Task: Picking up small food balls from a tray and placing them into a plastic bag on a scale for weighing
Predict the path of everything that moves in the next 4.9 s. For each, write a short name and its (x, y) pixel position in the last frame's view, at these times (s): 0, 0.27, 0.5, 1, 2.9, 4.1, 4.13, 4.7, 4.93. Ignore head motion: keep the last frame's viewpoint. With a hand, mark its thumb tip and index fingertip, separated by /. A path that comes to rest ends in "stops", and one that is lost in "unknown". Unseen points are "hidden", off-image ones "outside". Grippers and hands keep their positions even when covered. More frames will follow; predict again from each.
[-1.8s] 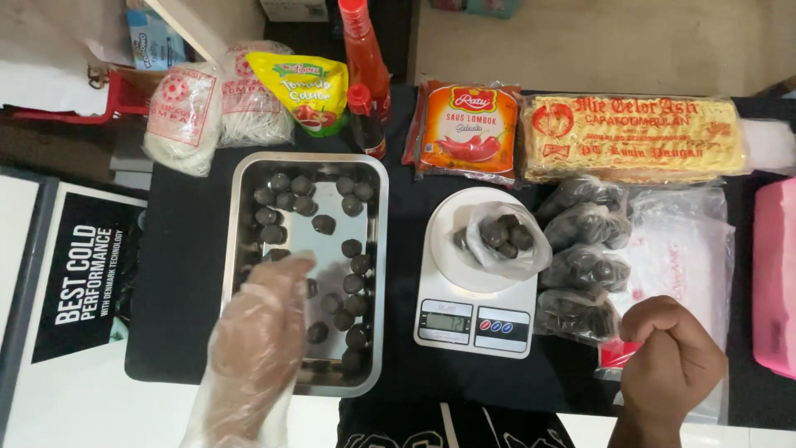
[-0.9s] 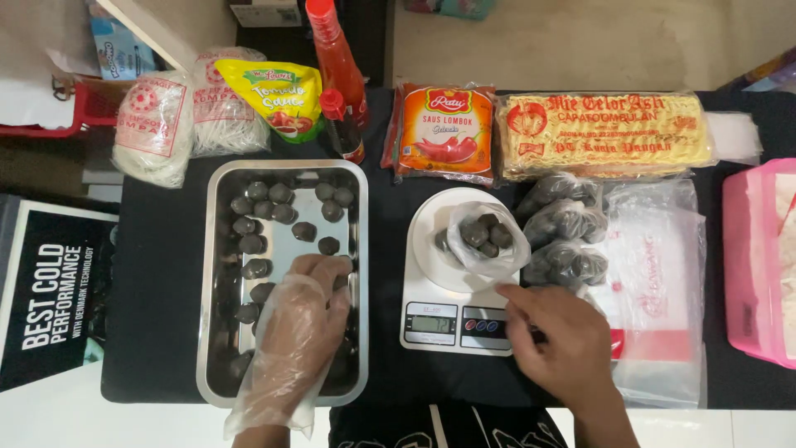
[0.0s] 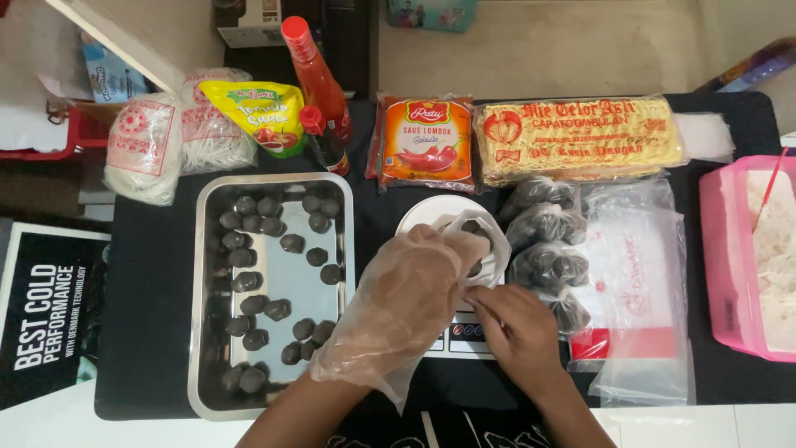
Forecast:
clear plastic bag of dark food balls: (481, 245) (475, 249) (470, 250) (466, 255) (481, 253) stops
left hand: (431, 245)/(440, 242) (456, 238)/(430, 204) (446, 233)/(440, 253) (431, 249)/(426, 237) (444, 257)/(448, 247) (465, 235)/(458, 200) (461, 231)/(454, 199) (447, 261)/(462, 251) (456, 244)/(451, 249)
right hand: (475, 301)/(466, 295) (508, 281)/(514, 267) (500, 254)/(502, 245) (513, 267)/(518, 257) (506, 251)/(498, 241) stops

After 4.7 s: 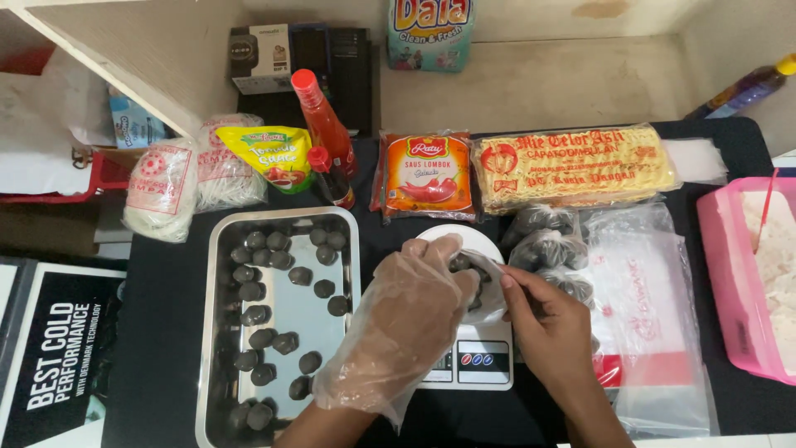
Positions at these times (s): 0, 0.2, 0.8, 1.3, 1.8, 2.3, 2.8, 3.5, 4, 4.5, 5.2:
clear plastic bag of dark food balls: (480, 283) (481, 282) (468, 284) stops
left hand: (449, 288)/(463, 278) (456, 271)/(452, 276) (440, 280)/(454, 258) (389, 313)/(389, 309) (372, 379)/(363, 353) (407, 385)/(424, 358) (268, 332)/(276, 332) (283, 349)/(280, 309) (237, 314)/(231, 282) (269, 281)/(275, 241) (267, 272)/(301, 236)
right hand: (507, 282)/(501, 267) (507, 282)/(499, 266) (505, 287)/(498, 269) (559, 323)/(550, 302) (587, 366)/(572, 350) (571, 371)/(560, 357) (567, 370)/(556, 353) (568, 369)/(557, 355) (567, 367)/(556, 353) (573, 375)/(561, 359) (569, 374)/(558, 360)

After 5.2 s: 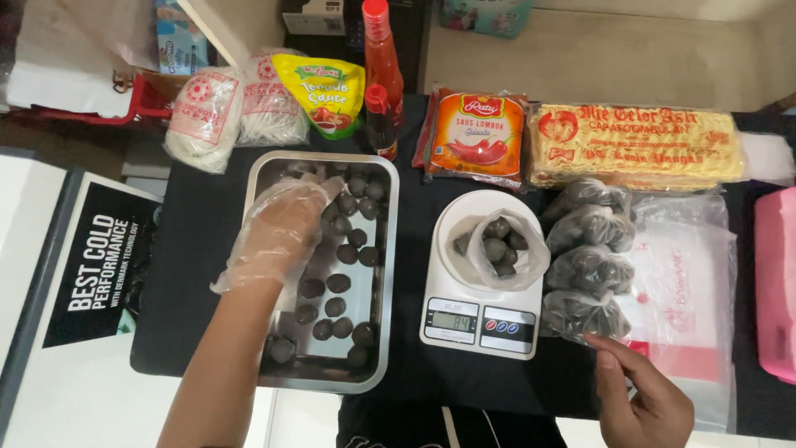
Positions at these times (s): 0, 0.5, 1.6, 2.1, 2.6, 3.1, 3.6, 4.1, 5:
stainless steel tray: (316, 270) (316, 270) (316, 270) (316, 270) (316, 270) (316, 270) (316, 270) (312, 268) (278, 267)
handful of dark food balls: (305, 197) (420, 219) hidden hidden hidden hidden hidden hidden hidden
left hand: (303, 216)/(340, 185) (426, 228)/(438, 203) (378, 273)/(359, 294) (319, 288)/(339, 280) (466, 233)/(471, 234) (499, 259)/(496, 250) (489, 255)/(485, 261) (414, 266)/(416, 227) (362, 263)/(375, 219)
right hand: (604, 352)/(593, 337) (560, 291)/(558, 269) (646, 311)/(634, 301) (651, 314)/(639, 308) (556, 262)/(538, 252) (538, 270)/(526, 252) (529, 272)/(530, 253) (535, 270)/(530, 258) (540, 269)/(532, 260)

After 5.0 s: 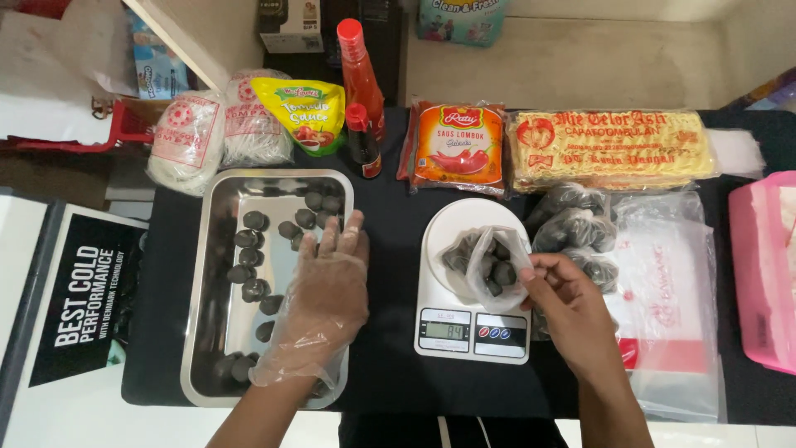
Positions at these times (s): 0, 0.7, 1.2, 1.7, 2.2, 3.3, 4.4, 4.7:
left hand: (353, 277)/(364, 232) (477, 271)/(483, 275) (492, 283)/(491, 271) (479, 259)/(486, 256) (484, 283)/(483, 290) (461, 260)/(459, 243) (465, 311)/(465, 296) (447, 312)/(448, 292)
right hand: (528, 272)/(520, 264) (523, 273)/(508, 272) (507, 280)/(501, 264) (510, 287)/(506, 262) (508, 290)/(507, 291) (553, 267)/(557, 264) (515, 316)/(528, 299) (525, 313)/(525, 315)

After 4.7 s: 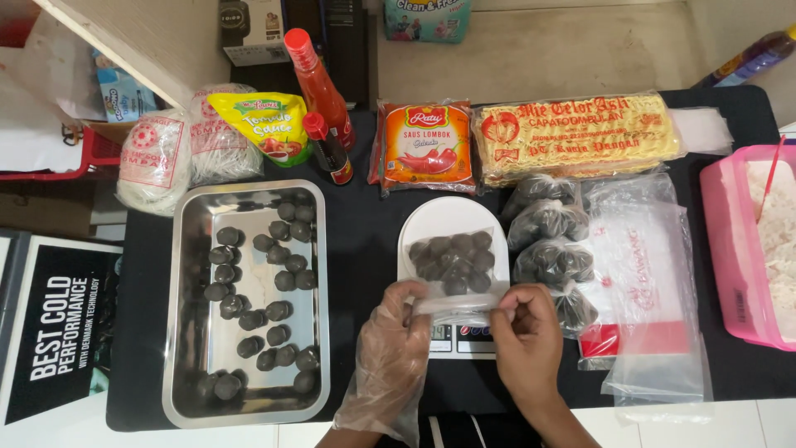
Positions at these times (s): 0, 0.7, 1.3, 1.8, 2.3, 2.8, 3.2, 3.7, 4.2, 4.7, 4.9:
clear plastic bag of dark food balls: (455, 270) (456, 277) (454, 286) (463, 253) (455, 250) (456, 251) (455, 252) (457, 259) (461, 273) (466, 285) (483, 315)
left hand: (423, 313)/(424, 292) (432, 322)/(423, 297) (428, 308)/(435, 318) (424, 240)/(430, 253) (440, 271)/(433, 275) (415, 281)/(427, 284) (422, 296)/(416, 297) (428, 308)/(425, 288) (437, 311)/(435, 304) (448, 331)/(440, 347) (424, 326)/(441, 333)
right hand: (502, 308)/(501, 309) (500, 315)/(504, 302) (503, 307)/(483, 309) (523, 242)/(500, 247) (501, 277)/(488, 274) (489, 282)/(497, 281) (492, 304)/(501, 283) (515, 300)/(514, 284) (520, 307)/(516, 304) (539, 306)/(518, 305) (556, 307)/(540, 312)

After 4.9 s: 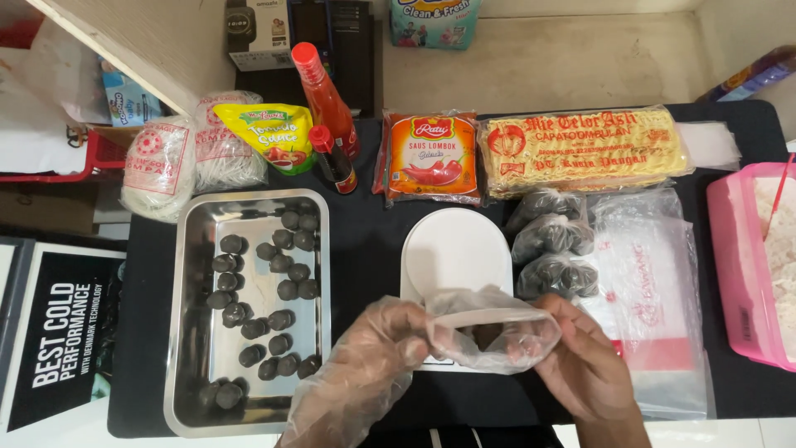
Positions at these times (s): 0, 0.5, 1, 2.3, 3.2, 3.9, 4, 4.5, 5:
clear plastic bag of dark food balls: (486, 331) (473, 255) (466, 259) (463, 271) (484, 344) (464, 240) (462, 243) (462, 256) (466, 259)
left hand: (428, 343)/(445, 350) (452, 279)/(440, 269) (459, 310)/(464, 304) (437, 345)/(444, 315) (442, 387)/(438, 379) (439, 284)/(438, 283) (434, 306)/(434, 299) (417, 332)/(426, 322) (425, 343)/(430, 316)
right hand: (560, 323)/(543, 328) (527, 268)/(516, 255) (518, 299)/(509, 296) (522, 319)/(534, 329) (566, 377)/(555, 369) (508, 292)/(523, 293) (509, 306)/(521, 311) (513, 324)/(528, 355) (518, 330)/(534, 337)

